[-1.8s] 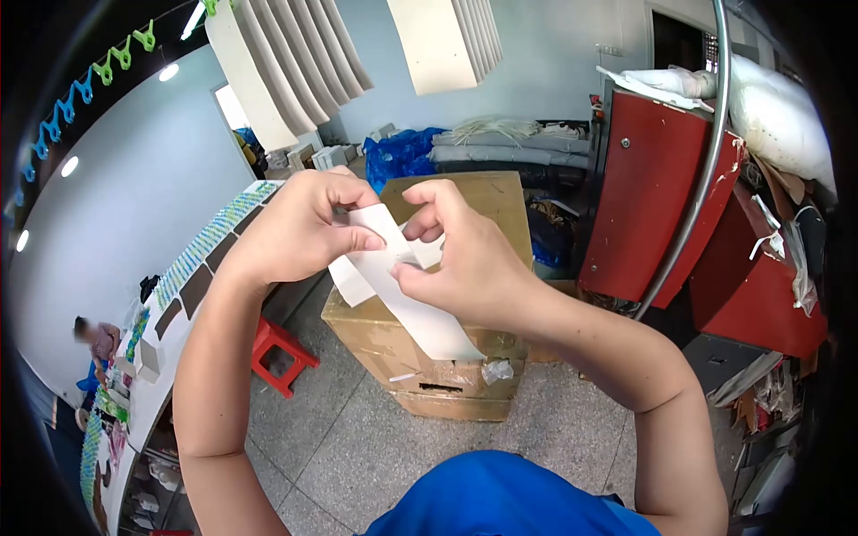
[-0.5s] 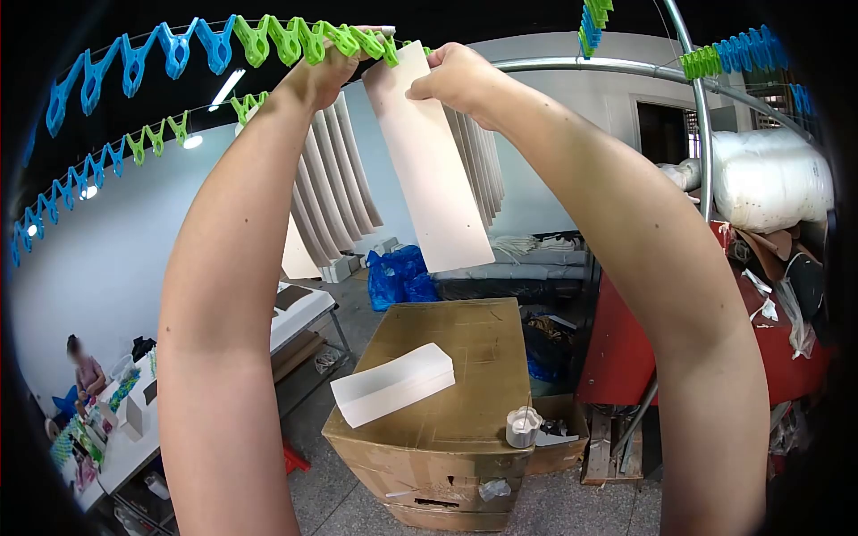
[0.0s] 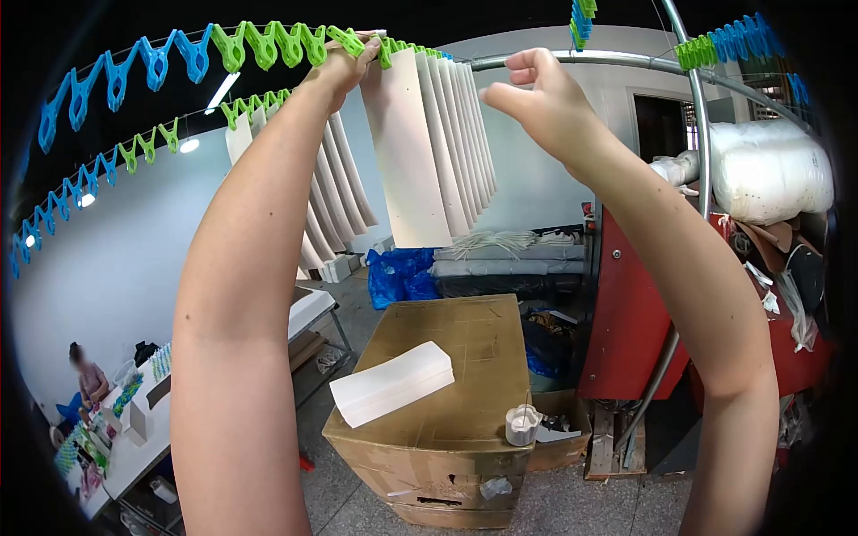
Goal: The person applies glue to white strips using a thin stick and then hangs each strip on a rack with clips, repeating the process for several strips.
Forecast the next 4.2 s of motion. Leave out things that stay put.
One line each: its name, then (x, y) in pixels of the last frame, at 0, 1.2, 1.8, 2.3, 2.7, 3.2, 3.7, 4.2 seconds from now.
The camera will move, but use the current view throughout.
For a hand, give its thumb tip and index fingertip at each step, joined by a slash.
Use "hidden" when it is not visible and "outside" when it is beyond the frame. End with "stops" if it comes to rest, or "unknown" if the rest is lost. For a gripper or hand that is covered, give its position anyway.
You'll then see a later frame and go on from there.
white strip: (391, 379) (400, 379) (379, 413) (363, 452) (380, 449) (396, 455) (401, 460) (402, 460)
thin glue stick: hidden (522, 405) (520, 417) (522, 409) (536, 373) (476, 379) (468, 386) (467, 391)
left hand: (386, 41)/(377, 37) (358, 394)/(352, 359) (377, 459)/(374, 450) (402, 487)/(398, 473) (413, 491)/(414, 482) (425, 499)/(427, 489) stops
right hand: (487, 94)/(517, 65) (529, 390)/(538, 390) (526, 408)/(531, 404) (526, 389)/(536, 387) (588, 312)/(595, 319) (574, 334)/(565, 338) (561, 339)/(553, 343) (558, 345)/(551, 349)

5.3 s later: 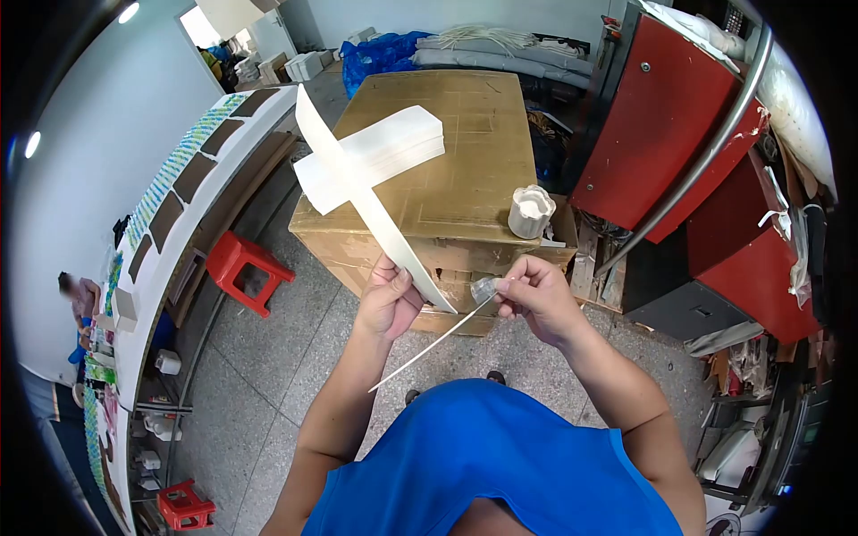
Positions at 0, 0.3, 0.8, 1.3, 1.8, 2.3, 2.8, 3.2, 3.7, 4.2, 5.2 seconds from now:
white strip: (362, 201) (360, 200) (377, 227) (362, 291) (385, 291) (382, 277) (331, 232) (325, 233) (341, 220) (352, 223) (431, 41)
thin glue stick: (433, 344) (453, 333) (515, 210) (437, 194) (444, 201) (431, 283) (451, 307) (576, 171) (547, 190) (540, 190) (540, 190)
left hand: (406, 270)/(408, 254) (398, 274)/(402, 251) (284, 252)/(274, 233) (314, 278)/(312, 259) (333, 285)/(332, 270) (321, 258)/(322, 239) (267, 206)/(258, 191) (250, 196)/(240, 181) (278, 178)/(265, 162) (300, 193)/(269, 170) outside
right hand: (502, 282)/(510, 284) (549, 258)/(555, 265) (651, 159)/(653, 170) (558, 113)/(571, 130) (558, 122)/(574, 139) (494, 201)/(514, 210) (477, 260)/(497, 266) (640, 117)/(655, 140) (556, 149)/(579, 157) (549, 147)/(556, 119) outside

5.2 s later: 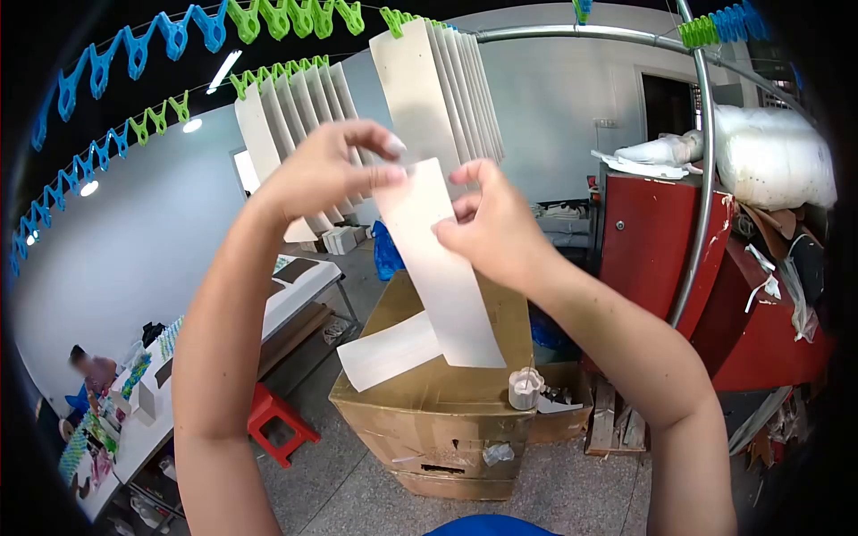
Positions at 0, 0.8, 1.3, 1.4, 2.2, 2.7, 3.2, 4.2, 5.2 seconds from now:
white strip: (440, 265) (418, 135) (412, 133) (411, 128) (431, 210) stops
white strip: hidden hidden hidden (395, 339) (395, 339) (403, 346) (397, 327) (365, 412) (406, 423)
thin glue stick: (527, 370) (527, 370) (527, 370) (527, 370) (527, 370) (527, 370) (525, 374) (540, 331) (466, 351)
left hand: (394, 169)/(388, 154) (343, 0)/outside (351, 8)/(363, 1) (364, 5)/outside (330, 107)/(318, 97) (373, 354)/(366, 338) (356, 347)/(351, 330) (404, 450)/(402, 441) (428, 465)/(429, 457)
right hand: (443, 224)/(457, 183) (400, 74)/(414, 41) (397, 70)/(411, 43) (398, 68)/(416, 40) (575, 232)/(581, 213) (527, 356)/(532, 348) (529, 361)/(535, 360) (581, 274)/(591, 279) (561, 303)/(555, 308)

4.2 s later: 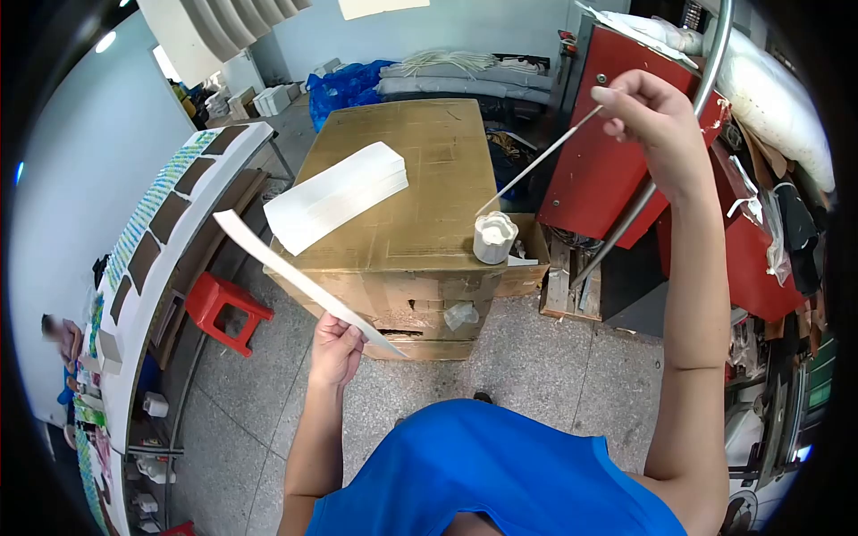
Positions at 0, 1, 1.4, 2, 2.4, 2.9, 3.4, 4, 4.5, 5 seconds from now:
white strip: (302, 284) (355, 289) (360, 291) (363, 291) (346, 274) (314, 260) (319, 284) (325, 347) (349, 347) (316, 308)
thin glue stick: (539, 159) (428, 185) (430, 189) (433, 208) (405, 337) (412, 369) (446, 275) (383, 243) (393, 270) (406, 359)
left hand: (356, 326)/(352, 314) (387, 342)/(386, 331) (391, 343)/(390, 331) (394, 345)/(393, 333) (384, 329)/(383, 313) (358, 312)/(358, 296) (252, 331)/(240, 322) (286, 334)/(279, 322) (292, 337)/(291, 324) (253, 299)/(244, 278)
right hand: (600, 95)/(610, 105) (560, 131)/(554, 134) (556, 134)/(551, 140) (545, 153)/(544, 162) (478, 260)/(488, 265) (483, 292)/(491, 297) (568, 195)/(575, 208) (492, 150)/(508, 163) (486, 176)/(503, 190) (435, 299)/(454, 301)

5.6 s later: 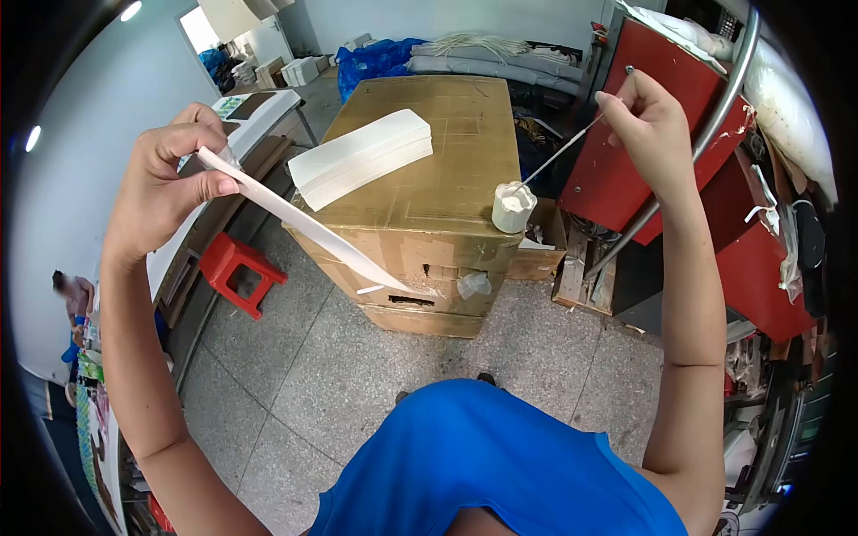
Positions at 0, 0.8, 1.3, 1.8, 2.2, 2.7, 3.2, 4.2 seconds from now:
white strip: (302, 224) (397, 115) outside outside outside stops
white strip: hidden hidden hidden hidden (340, 119) (340, 119) (366, 153) (292, 241)
thin glue stick: (558, 153) hidden hidden hidden hidden hidden (520, 182) (527, 166)
left hand: (241, 189)/(229, 172) (359, 20)/(356, 2) unknown
right hand: (600, 99)/(619, 119) (372, 28)/outside unknown

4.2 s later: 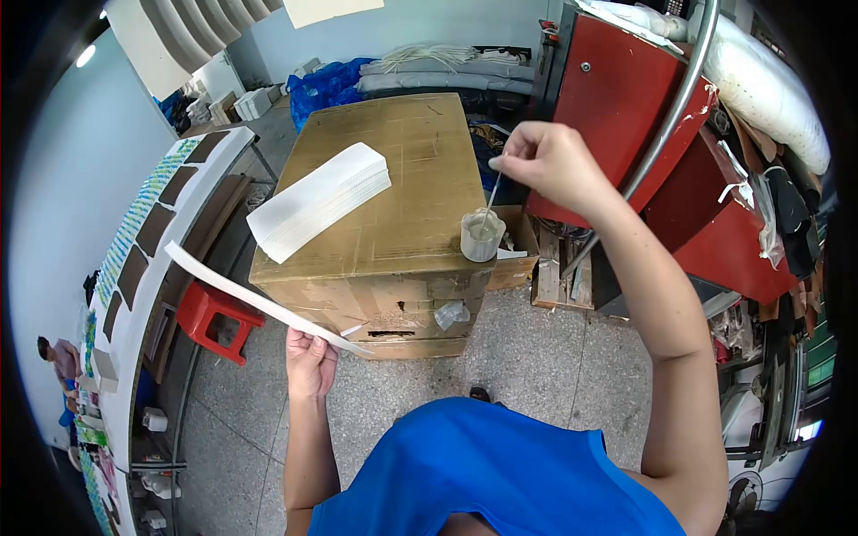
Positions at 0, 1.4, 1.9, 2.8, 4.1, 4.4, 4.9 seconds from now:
white strip: (261, 304) (330, 297) (331, 299) (297, 270) (312, 357) (325, 354) (335, 359)
thin glue stick: (492, 198) (388, 188) (389, 199) (387, 389) (375, 239) (381, 245) (381, 279)
left hand: (318, 336)/(310, 324) (364, 353)/(360, 337) (367, 356)/(366, 345) (346, 325)/(342, 307) (276, 346)/(270, 330) (288, 342)/(287, 337) (284, 349)/(285, 338)
right hand: (502, 164)/(520, 166) (517, 130)/(518, 140) (512, 142)/(513, 153) (444, 313)/(454, 315) (483, 142)/(498, 155) (484, 147)/(499, 159) (465, 177)/(486, 190)

